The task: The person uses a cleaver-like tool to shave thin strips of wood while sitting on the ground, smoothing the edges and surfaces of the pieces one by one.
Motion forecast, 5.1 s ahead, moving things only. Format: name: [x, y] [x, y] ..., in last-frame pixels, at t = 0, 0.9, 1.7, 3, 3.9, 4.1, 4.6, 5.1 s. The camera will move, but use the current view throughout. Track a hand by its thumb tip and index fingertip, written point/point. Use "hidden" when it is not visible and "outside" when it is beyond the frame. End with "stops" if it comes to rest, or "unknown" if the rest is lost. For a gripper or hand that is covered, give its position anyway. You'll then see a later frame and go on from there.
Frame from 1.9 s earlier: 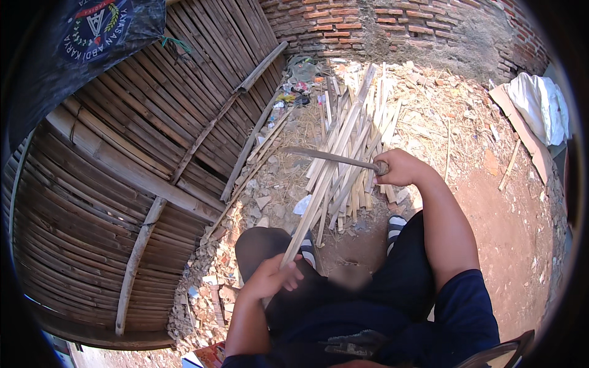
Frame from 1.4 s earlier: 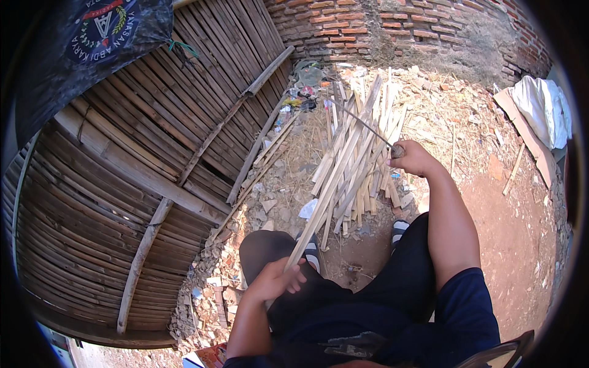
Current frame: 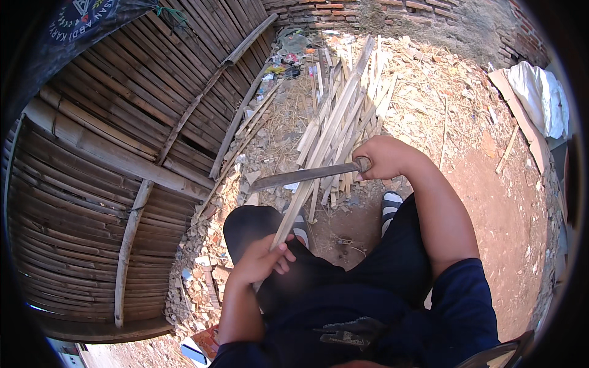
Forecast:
machete with wooden handle: [316, 173] [366, 85] [395, 70] [439, 68] [421, 82] [421, 82] [414, 79] [410, 84]
long pale bamboo strip: [324, 145] [320, 143] [322, 129] hidden hidden hidden hidden hidden
left hand: [284, 244]/[291, 239] [282, 243]/[288, 237] [274, 236]/[281, 230] [279, 79]/[273, 98] [233, 203]/[219, 204] [226, 199]/[212, 199] [221, 201]/[216, 201] [223, 204]/[220, 211]
right hand: [364, 176]/[361, 159] [378, 127]/[386, 123] [394, 107]/[399, 111] [429, 107]/[433, 109] [419, 110]/[424, 115] [419, 110]/[426, 115] [415, 108]/[420, 112] [411, 114]/[419, 117]

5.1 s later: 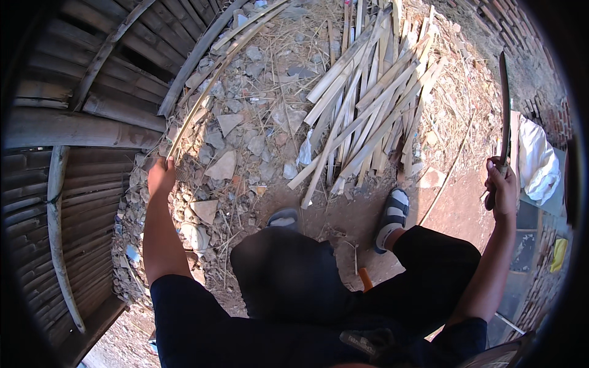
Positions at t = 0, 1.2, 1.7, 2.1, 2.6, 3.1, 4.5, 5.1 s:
machete with wooden handle: [505, 131] [476, 105] [472, 174] [484, 183] [467, 163] [436, 126] [482, 164] [492, 113]
long yellowish bamboo strip: [215, 75] [182, 47] [356, 78] [384, 101] [382, 103] [388, 121] [405, 111] [468, 128]
left hand: [171, 156]/[167, 165] [173, 171]/[189, 178] [388, 154]/[368, 165] [404, 163]/[385, 176] [390, 159]/[370, 169] [395, 161]/[376, 170] [389, 159]/[370, 168] [396, 175]/[374, 181]
right hand: [490, 162]/[489, 162] [459, 181]/[468, 167] [468, 196]/[478, 184] [480, 180]/[486, 174] [474, 173]/[477, 168] [470, 170]/[475, 166] [476, 170]/[481, 166] [483, 166]/[486, 158]

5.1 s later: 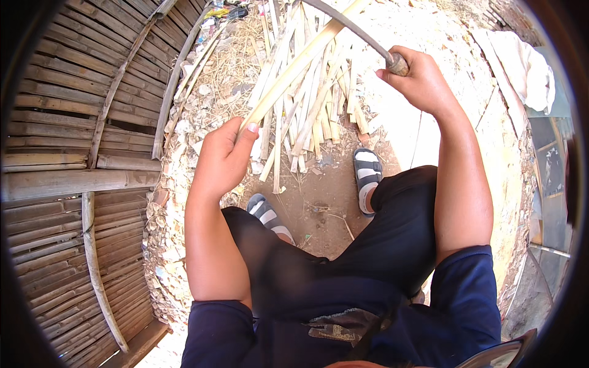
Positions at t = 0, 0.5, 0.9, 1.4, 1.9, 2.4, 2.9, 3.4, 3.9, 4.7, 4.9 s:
machete with wooden handle: [350, 25] [339, 19] [355, 9] [359, 5] [371, 3] outside outside outside [362, 13] [332, 28] [293, 86]
long yellowish bamboo strip: [306, 55] [325, 26] [345, 13] outside outside outside outside outside outside outside outside
left hand: [254, 126]/[252, 139] [248, 121]/[243, 135] [243, 118]/[237, 122] [239, 112]/[233, 117] [242, 114]/[229, 114] [237, 113]/[224, 118] [242, 112]/[224, 126] [236, 114]/[223, 121] [222, 114]/[213, 121] [233, 119]/[239, 129] [239, 123]/[247, 137]
right hand: [377, 75]/[384, 67] [381, 76]/[387, 67] [390, 74]/[395, 63] [390, 66]/[400, 62] [396, 65]/[402, 58] [402, 59]/[411, 56] [401, 62]/[411, 58] [400, 60]/[411, 55] [392, 74]/[402, 66] [381, 80]/[393, 65] [367, 88]/[374, 76]

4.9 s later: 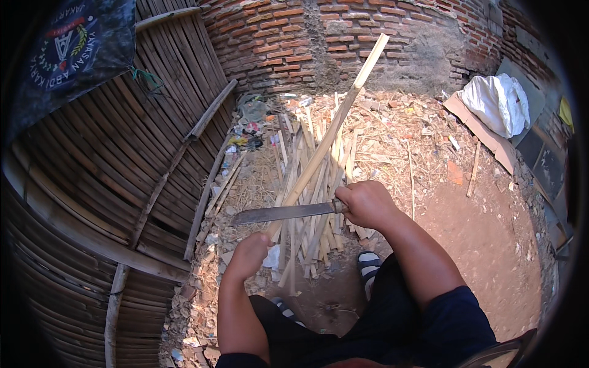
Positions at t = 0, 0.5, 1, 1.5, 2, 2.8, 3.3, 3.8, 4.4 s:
machete with wooden handle: [298, 211] [297, 209] [298, 214] [307, 182] [327, 148] [305, 205] [310, 198] [317, 175] [313, 186]
long yellowish bamboo strip: [328, 140] [316, 128] [320, 130] [325, 132] [325, 140] [338, 150] [341, 155] stops
left hand: [264, 237]/[269, 246] [264, 236]/[270, 251] [269, 236]/[273, 252] [270, 238]/[274, 254] [269, 238]/[273, 254] [270, 238]/[271, 251] [271, 235]/[264, 245] [277, 237]/[265, 245] [279, 238]/[263, 247]
right hand: [346, 204]/[350, 195] [348, 197]/[350, 190] [350, 202]/[351, 195] [354, 192]/[358, 185] [363, 179]/[367, 173] [352, 198]/[354, 194] [359, 197]/[359, 191] [363, 190]/[364, 182] [359, 194]/[363, 188]

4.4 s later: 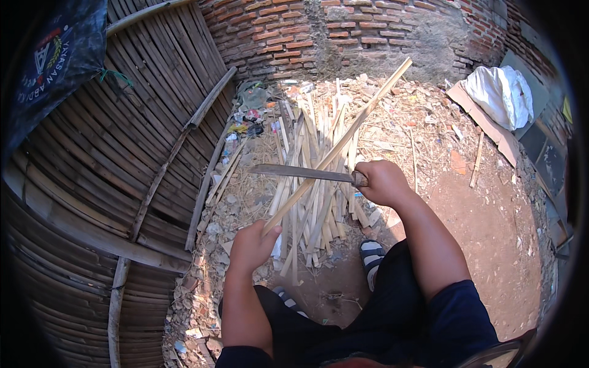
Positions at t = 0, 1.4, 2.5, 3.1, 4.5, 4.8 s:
machete with wooden handle: [315, 174] [327, 151] [310, 191] [312, 195] [355, 118] [311, 187]
left hand: [280, 228]/[264, 237] [279, 233]/[263, 239] [285, 234]/[273, 236] [288, 237]/[277, 238] stops
right hand: [362, 183]/[366, 176] [367, 174]/[371, 168] [361, 184]/[357, 173] [359, 195]/[360, 183] [373, 159]/[379, 156] [360, 189]/[360, 181]

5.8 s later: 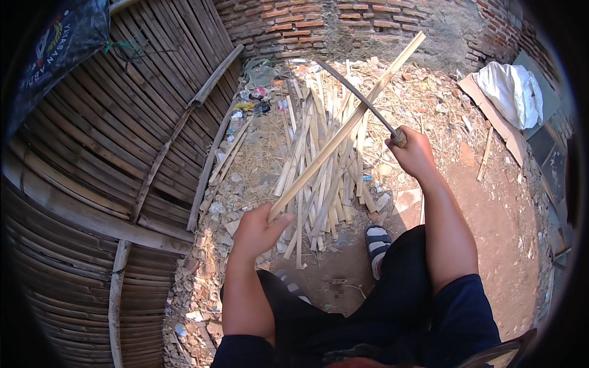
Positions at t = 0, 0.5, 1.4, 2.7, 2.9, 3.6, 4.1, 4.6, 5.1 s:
machete with wooden handle: [364, 101] [375, 100] [320, 171] [319, 178] [338, 126] [371, 96] [312, 166] [314, 182] [332, 145]
long yellowish bamboo strip: [350, 125] [346, 135] [350, 135] [352, 135] [340, 127] [344, 132] [347, 125] [352, 142] [350, 138]
right hand: [385, 145]/[391, 141] [390, 140]/[395, 139] [367, 177]/[365, 164] [363, 183]/[363, 169] [372, 156]/[379, 148] [390, 137]/[396, 137] [367, 168]/[368, 163] [362, 176]/[367, 172] [377, 166]/[381, 160]

